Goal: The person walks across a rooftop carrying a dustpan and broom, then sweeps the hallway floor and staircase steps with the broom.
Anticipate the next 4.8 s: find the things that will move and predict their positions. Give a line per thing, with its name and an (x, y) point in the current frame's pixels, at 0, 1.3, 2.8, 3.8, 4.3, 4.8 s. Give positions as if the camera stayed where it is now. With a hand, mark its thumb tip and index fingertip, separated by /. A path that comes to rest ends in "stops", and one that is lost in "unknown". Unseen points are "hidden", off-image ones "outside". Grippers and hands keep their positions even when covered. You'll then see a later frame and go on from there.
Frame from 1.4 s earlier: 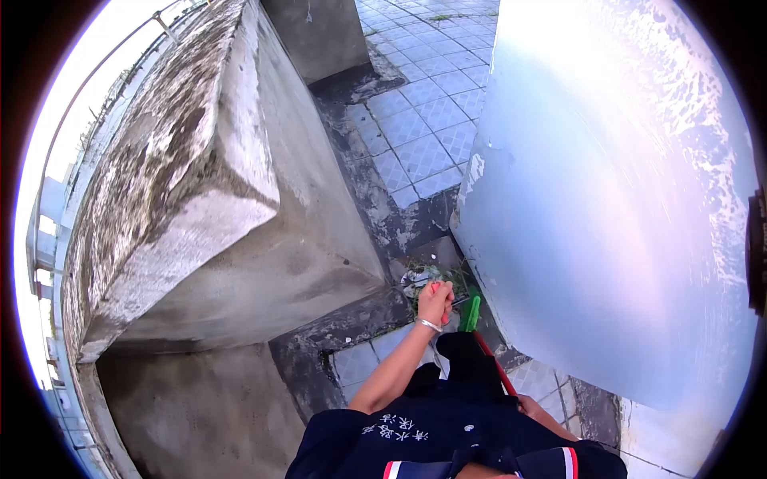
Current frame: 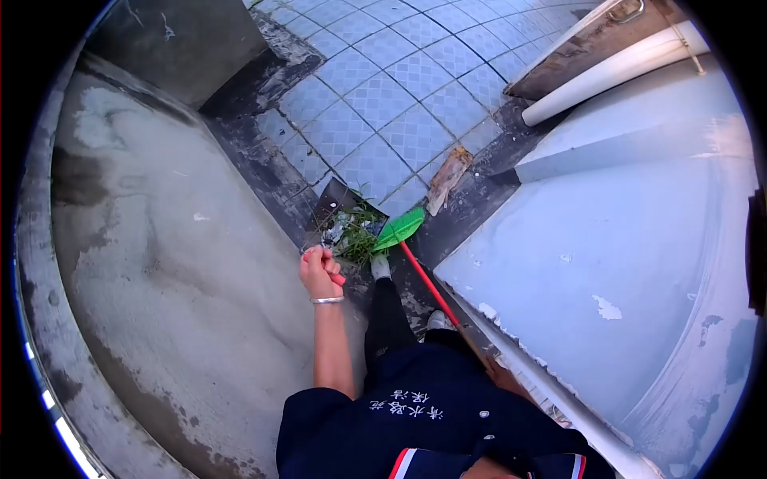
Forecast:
green broom with red and wooden handle: (431, 287) (351, 156) (438, 25) (371, 59) (375, 55) (449, 59)
long-handled metal dustpan with weeds and litter: (345, 228) (258, 146) (291, 57) (316, 56) (318, 64) (321, 55)
left hand: (318, 248)/(319, 253) (238, 168)/(240, 172) (264, 73)/(267, 83) (323, 63)/(316, 70) (317, 76)/(312, 82) (294, 60)/(286, 65)
right hand: (486, 372)/(489, 355) (442, 189)/(433, 175) (492, 35)/(490, 36) (366, 67)/(382, 67) (380, 53)/(399, 63) (439, 75)/(439, 78)

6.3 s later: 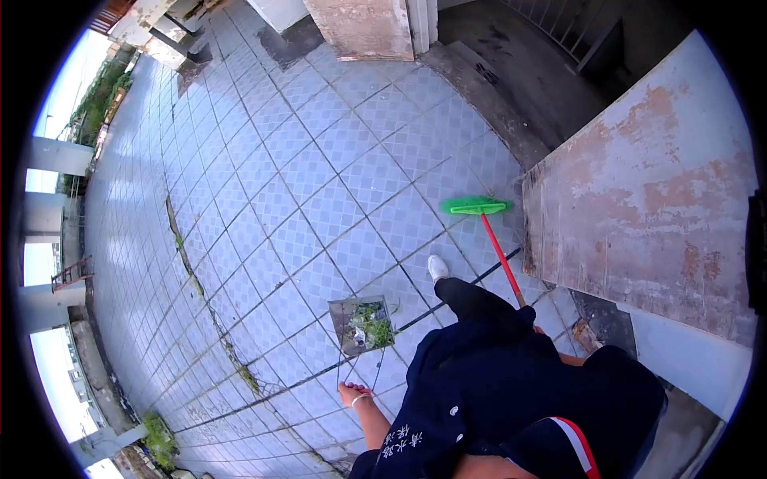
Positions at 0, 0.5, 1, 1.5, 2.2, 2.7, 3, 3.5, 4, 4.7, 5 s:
green broom with red and wooden handle: (503, 263) (470, 176) (490, 116) (401, 64) (368, 87) (353, 67) (367, 127) (398, 128) (316, 107) (321, 112) (306, 99)
long-handled metal dustpan with weeds and litter: (362, 327) (320, 253) (296, 171) (288, 115) (296, 76) (297, 88) (295, 93) (320, 98) (326, 97) (312, 101) (313, 100)
left hand: (341, 384)/(345, 386) (287, 279)/(290, 284) (250, 201)/(251, 206) (252, 129)/(251, 131) (267, 92)/(264, 97) (262, 91)/(259, 95) (271, 95)/(266, 99) (295, 98)/(291, 101) (310, 111)/(307, 113) (299, 113)/(296, 115) (290, 107)/(287, 108)
right hand: (535, 332)/(535, 328) (482, 223)/(491, 220) (474, 137)/(480, 130) (386, 95)/(407, 91) (338, 118)/(356, 113) (359, 100)/(365, 93) (345, 179)/(360, 173) (363, 146)/(386, 150) (281, 129)/(303, 127) (282, 134)/(306, 128) (268, 126)/(290, 123)

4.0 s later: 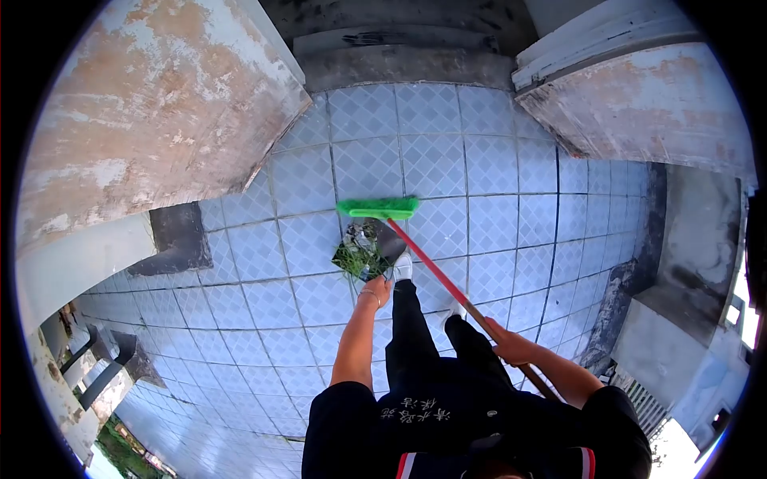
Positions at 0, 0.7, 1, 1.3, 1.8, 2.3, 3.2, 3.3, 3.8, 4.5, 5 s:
green broom with red and wooden handle: (447, 284) (453, 280) (445, 298) (536, 211) (574, 108) (562, 34) outside outside outside outside outside
long-handled metal dustpan with weeds and litter: (368, 249) (351, 269) (358, 268) (383, 236) (422, 103) (421, 43) outside outside outside outside outside
left hand: (390, 282)/(382, 285) (372, 294)/(364, 297) (359, 305)/(352, 308) (357, 269)/(348, 278) (384, 151)/(392, 162) (388, 58)/(396, 62) outside outside outside outside outside
right hand: (500, 346)/(494, 316) (494, 343)/(490, 310) (524, 365)/(512, 334) (572, 311)/(564, 291) (595, 176)/(593, 173) (591, 77)/(593, 75) outside outside outside outside outside

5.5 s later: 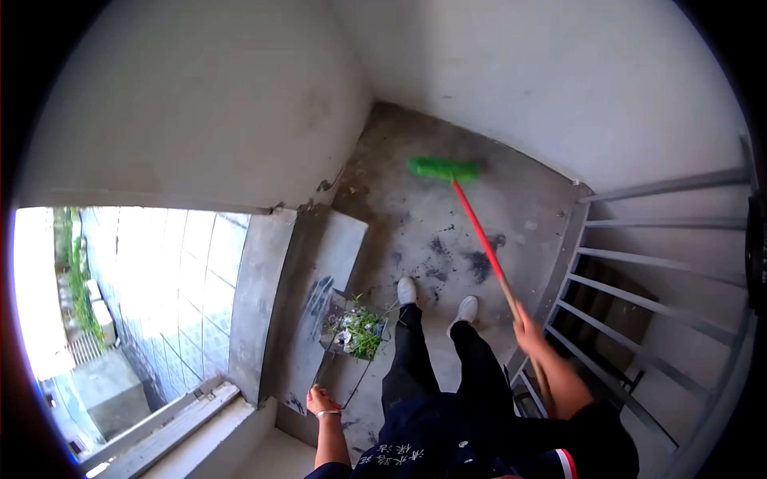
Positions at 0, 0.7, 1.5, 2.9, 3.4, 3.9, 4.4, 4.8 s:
green broom with red and wooden handle: (493, 261) (418, 221) (550, 225) (536, 355) outside (580, 441) outside outside
long-handled metal dustpan with weeds and litter: (354, 328) (329, 306) (338, 266) (452, 330) (458, 440) (517, 443) (514, 464) outside
left hand: (314, 384)/(317, 389) (311, 360)/(313, 364) (296, 332)/(297, 339) (324, 328)/(305, 344) (360, 428)/(342, 440) (444, 457)/(425, 466) (485, 469)/(470, 478) outside
right hand: (514, 322)/(519, 301) (476, 267)/(462, 245) (551, 263)/(561, 245) (512, 420)/(520, 406) outside outside/(545, 472) outside outside

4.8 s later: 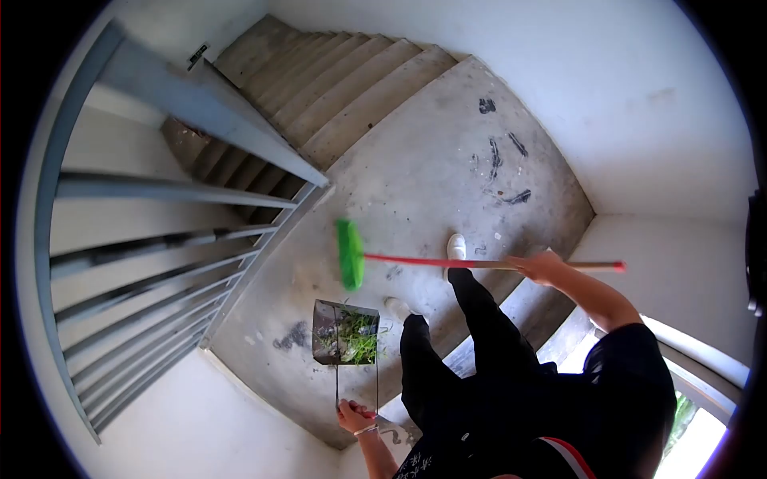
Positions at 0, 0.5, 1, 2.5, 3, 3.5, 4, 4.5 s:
green broom with red and wooden handle: (461, 263) (572, 85) (498, 58) (631, 117) (629, 116) (632, 90) (641, 114) hidden
long-handled metal dustpan with weeds and litter: (345, 334) (357, 139) (398, 63) (505, 23) (556, 46) (574, 42) (590, 51) (644, 46)
left hand: (336, 395)/(341, 402) (278, 182)/(282, 189) (338, 74)/(341, 76) (483, 1)/outside (541, 13)/(540, 11) (553, 10)/(549, 7) (552, 3)/outside outside
right hand: (523, 260)/(513, 249) (623, 80)/(615, 80) (553, 63)/(552, 67) (687, 133)/(681, 140) (635, 115)/(637, 125) (639, 73)/(643, 91) (634, 98)/(641, 112) unknown

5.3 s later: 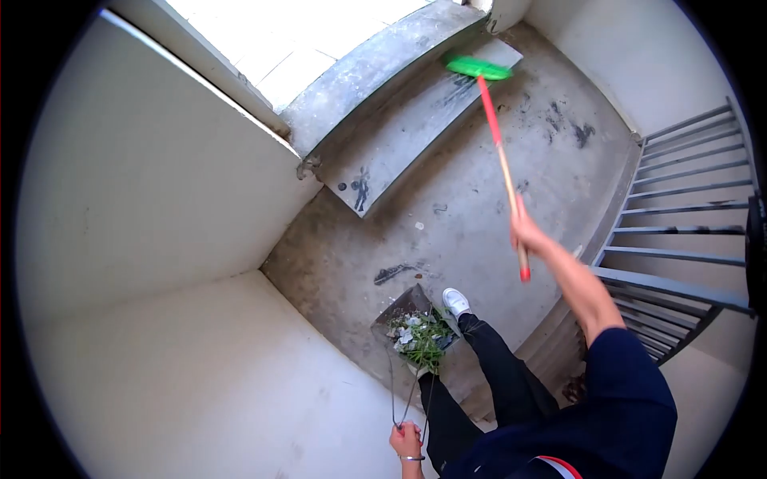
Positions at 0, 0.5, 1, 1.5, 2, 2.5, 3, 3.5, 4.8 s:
green broom with red and wooden handle: (496, 137) (465, 358) (536, 209) (484, 322) (462, 357) (474, 390) (350, 338) (490, 376) (581, 464)
long-handled metal dustpan with weeds and litter: (413, 331) (391, 397) (377, 379) (395, 389) (391, 408) (377, 410) (372, 400) hidden (452, 426)
left hand: (409, 421)/(412, 427) (410, 444)/(409, 450) (376, 445)/(378, 450) (393, 447)/(396, 452) (406, 440)/(407, 444) (397, 440)/(399, 444) (392, 443)/(395, 448) unknown
right hand: (512, 216)/(520, 197) (531, 447)/(532, 423) (535, 275)/(542, 258) (511, 402)/(516, 379) (519, 420)/(517, 402) (525, 430)/(518, 413) (408, 365)/(397, 352) (561, 409)/(551, 395) outside

